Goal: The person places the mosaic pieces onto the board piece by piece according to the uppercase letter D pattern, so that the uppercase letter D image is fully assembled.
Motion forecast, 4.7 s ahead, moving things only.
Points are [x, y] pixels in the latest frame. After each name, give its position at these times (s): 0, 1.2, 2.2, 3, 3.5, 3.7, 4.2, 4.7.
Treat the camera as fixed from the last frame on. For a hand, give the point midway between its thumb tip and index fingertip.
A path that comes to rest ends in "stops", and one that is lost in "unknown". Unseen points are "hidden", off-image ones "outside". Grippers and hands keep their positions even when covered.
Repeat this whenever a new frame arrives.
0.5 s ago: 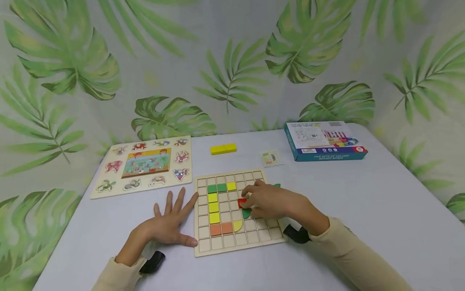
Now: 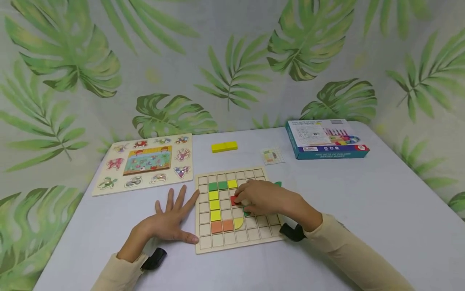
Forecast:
red square tile: [235, 200] [245, 201] stops
green quarter-circle tile: [278, 184] hidden hidden hidden [277, 185] [277, 185] [272, 187] [267, 189]
right hand: [241, 206] [253, 205] [256, 207] [258, 206] [278, 186] [278, 187] [277, 186] [264, 184]

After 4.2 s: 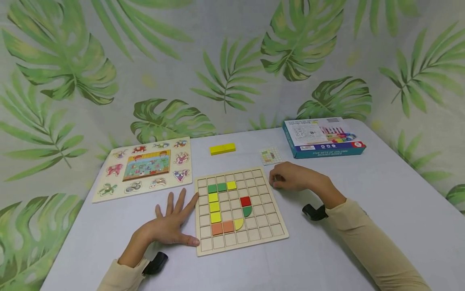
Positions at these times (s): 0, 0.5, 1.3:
green quarter-circle tile: [270, 187] [265, 189] [245, 189]
right hand: [275, 186] [262, 184] [247, 189]

